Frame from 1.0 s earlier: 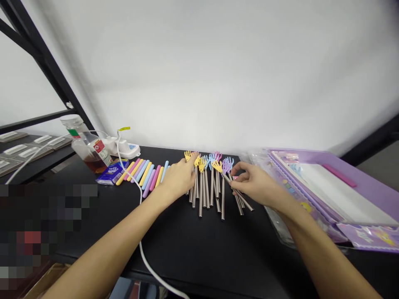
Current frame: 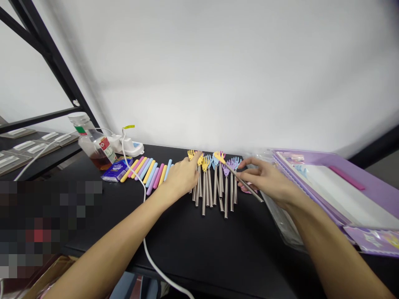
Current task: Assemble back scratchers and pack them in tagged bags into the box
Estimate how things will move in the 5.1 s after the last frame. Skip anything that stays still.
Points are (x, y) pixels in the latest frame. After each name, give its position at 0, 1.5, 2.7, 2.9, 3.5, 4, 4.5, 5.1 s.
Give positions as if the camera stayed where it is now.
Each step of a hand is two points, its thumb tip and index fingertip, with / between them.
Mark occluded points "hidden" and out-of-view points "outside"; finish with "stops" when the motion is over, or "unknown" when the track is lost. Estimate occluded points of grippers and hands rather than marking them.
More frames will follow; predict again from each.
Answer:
yellow claw with telescopic metal rod: (238, 177) (238, 166) (252, 155) (266, 149) (266, 158) (268, 168) (272, 169) (250, 169)
yellow handle grip: (199, 161) (200, 161) (208, 157) (211, 164) (207, 168) (206, 170) (208, 171) (204, 169)
left hand: (192, 170)/(200, 152) (193, 170)/(200, 153) (209, 162)/(215, 147) (217, 168)/(225, 158) (217, 170)/(221, 161) (218, 173)/(213, 173) (221, 173)/(211, 178) (217, 173)/(213, 171)
right hand: (236, 174)/(238, 168) (236, 169)/(236, 172) (246, 147)/(245, 152) (259, 144)/(263, 149) (257, 150)/(263, 160) (247, 154)/(250, 168) (248, 154)/(252, 180) (236, 158)/(244, 172)

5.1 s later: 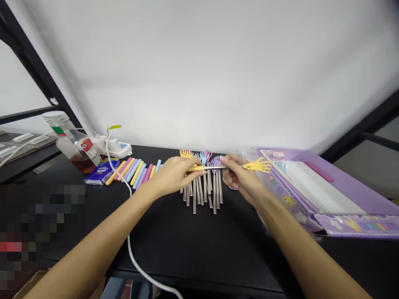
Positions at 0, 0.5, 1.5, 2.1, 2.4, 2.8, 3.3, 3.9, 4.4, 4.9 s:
yellow claw with telescopic metal rod: (234, 167) (231, 162) (223, 168) (220, 170) (219, 168) (216, 166) (221, 154) (221, 155) (235, 155) (212, 155)
yellow handle grip: (192, 169) (191, 162) (191, 166) (193, 170) (183, 168) (168, 165) (153, 158) (124, 161) (132, 154) (133, 157)
left hand: (204, 172)/(201, 170) (193, 164)/(196, 161) (196, 169)/(196, 169) (199, 173)/(191, 179) (202, 171)/(202, 167) (207, 169)/(206, 167) (193, 158)/(193, 158) (194, 156)/(201, 154) (189, 154)/(191, 156) (188, 156)/(190, 156)
right hand: (221, 156)/(229, 170) (239, 165)/(242, 164) (229, 169)/(226, 170) (225, 171)/(221, 172) (224, 171)/(219, 169) (216, 169)/(217, 161) (247, 145)/(243, 153) (272, 139)/(266, 152) (300, 141)/(283, 152) (257, 142)/(253, 151)

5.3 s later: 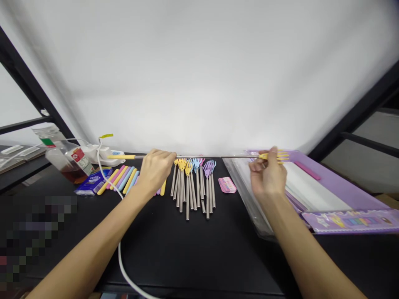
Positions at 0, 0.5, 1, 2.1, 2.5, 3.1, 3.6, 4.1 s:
yellow claw with telescopic metal rod: (213, 157) (231, 157) (212, 166) (222, 157) (232, 156) (230, 156) (207, 162) (215, 169)
yellow handle grip: (122, 157) (173, 159) hidden (118, 167) (110, 159) (127, 159) (132, 171) hidden
left hand: (176, 158)/(176, 162) (182, 161)/(178, 158) (195, 169)/(193, 165) (184, 161)/(182, 163) (179, 158)/(180, 161) (175, 158)/(174, 157) (191, 167)/(186, 165) (194, 171)/(191, 170)
right hand: (270, 143)/(259, 155) (270, 144)/(260, 153) (215, 159)/(216, 161) (287, 145)/(280, 151) (303, 148)/(292, 153) (294, 146)/(286, 152) (234, 150)/(233, 158) (222, 160)/(227, 165)

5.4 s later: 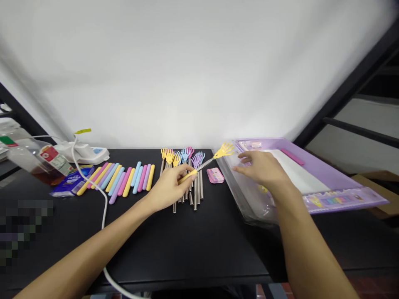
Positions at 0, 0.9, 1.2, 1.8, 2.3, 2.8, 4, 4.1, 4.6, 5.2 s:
yellow claw with telescopic metal rod: (213, 158) (211, 153) (195, 134) (212, 135) (187, 154) (187, 149) (194, 171) (194, 177) (193, 169) (183, 164)
yellow handle grip: (187, 176) (187, 174) (180, 177) (209, 176) (214, 186) (214, 178) (225, 174) (226, 178) (225, 173) (211, 172)
clear plastic bag: hidden (241, 177) (214, 199) (196, 176) (179, 177) (173, 171) (163, 164) (163, 164) (158, 160) (161, 158)
left hand: (197, 176)/(195, 177) (197, 172)/(197, 175) (188, 156)/(197, 165) (189, 164)/(183, 160) (170, 160)/(170, 148) (176, 157)/(173, 152) (164, 149)/(159, 144) (162, 148)/(159, 144) (163, 147)/(164, 145) (182, 160)/(172, 142)
right hand: (236, 166)/(238, 159) (240, 158)/(236, 155) (197, 165)/(191, 162) (208, 144)/(205, 155) (193, 164)/(194, 164) (198, 169)/(198, 164) (212, 178)/(207, 174) (214, 182)/(208, 177) (213, 176)/(206, 171) (200, 175)/(202, 170)

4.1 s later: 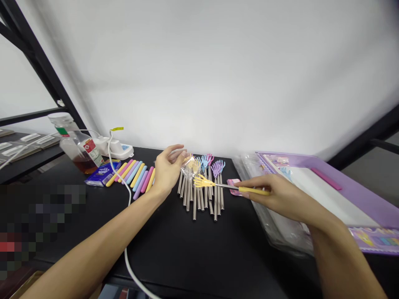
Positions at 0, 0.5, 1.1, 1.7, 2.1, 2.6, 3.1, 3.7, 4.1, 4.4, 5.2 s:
yellow claw with telescopic metal rod: (217, 184) (217, 177) (208, 170) (183, 158) (179, 145) (190, 148) (191, 149) (188, 155) (216, 161) (239, 164) (239, 174)
yellow handle grip: (254, 191) (253, 186) (238, 183) (218, 180) (205, 175) (206, 179) (207, 183) (206, 192) (215, 202) (223, 204) (224, 207)
clear plastic bag: (188, 167) (183, 163) (187, 162) (185, 158) (186, 152) (196, 159) (197, 162) (197, 171) (220, 171) (241, 173) (244, 177)
left hand: (189, 152)/(185, 147) (190, 151)/(190, 149) (210, 166)/(198, 147) (211, 165)/(202, 148) (217, 176)/(213, 157) (218, 186)/(212, 170) (213, 178)/(211, 163) (196, 153)/(169, 135) (228, 164)/(224, 161) (251, 172)/(244, 173) (250, 184)/(238, 192)
right hand: (240, 193)/(231, 187) (239, 187)/(230, 180) (226, 184)/(227, 179) (226, 192)/(227, 187) (222, 187)/(229, 183) (215, 197)/(216, 195) (212, 193)/(219, 193) (210, 201)/(214, 194) (215, 192)/(214, 189) (227, 179)/(224, 184) (226, 190)/(230, 201)

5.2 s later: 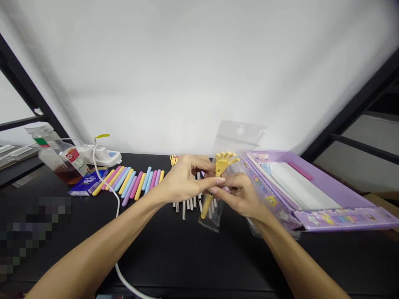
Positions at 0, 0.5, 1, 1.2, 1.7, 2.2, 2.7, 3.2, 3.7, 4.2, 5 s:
yellow claw with telescopic metal rod: (219, 173) (217, 174) (214, 175) (204, 167) (175, 147) (177, 153) (180, 154) (188, 182) (191, 196) (190, 201) (189, 203)
yellow handle grip: (207, 204) (205, 204) (204, 203) (205, 205) (197, 179) (198, 180) (201, 186) (197, 231) (194, 249) (197, 258) (194, 258)
clear plastic bag: (223, 175) (222, 176) (219, 175) (209, 175) (183, 156) (184, 158) (188, 164) (201, 219) (198, 230) (200, 234) (198, 235)
left hand: (227, 180)/(218, 189) (227, 184)/(215, 192) (221, 183)/(207, 193) (212, 167)/(207, 169) (181, 145)/(179, 145) (184, 149)/(181, 151) (188, 151)/(187, 151) (195, 162)/(191, 160) (196, 177)/(196, 172) (193, 167)/(192, 174) (193, 167)/(189, 171)
right hand: (208, 188)/(213, 198) (207, 191)/(213, 201) (204, 192)/(209, 200) (202, 192)/(202, 190) (203, 202)/(204, 183) (206, 191)/(213, 186) (205, 192)/(213, 192) (212, 188)/(218, 194) (220, 186)/(221, 176) (221, 184)/(221, 175) (223, 183)/(223, 175)

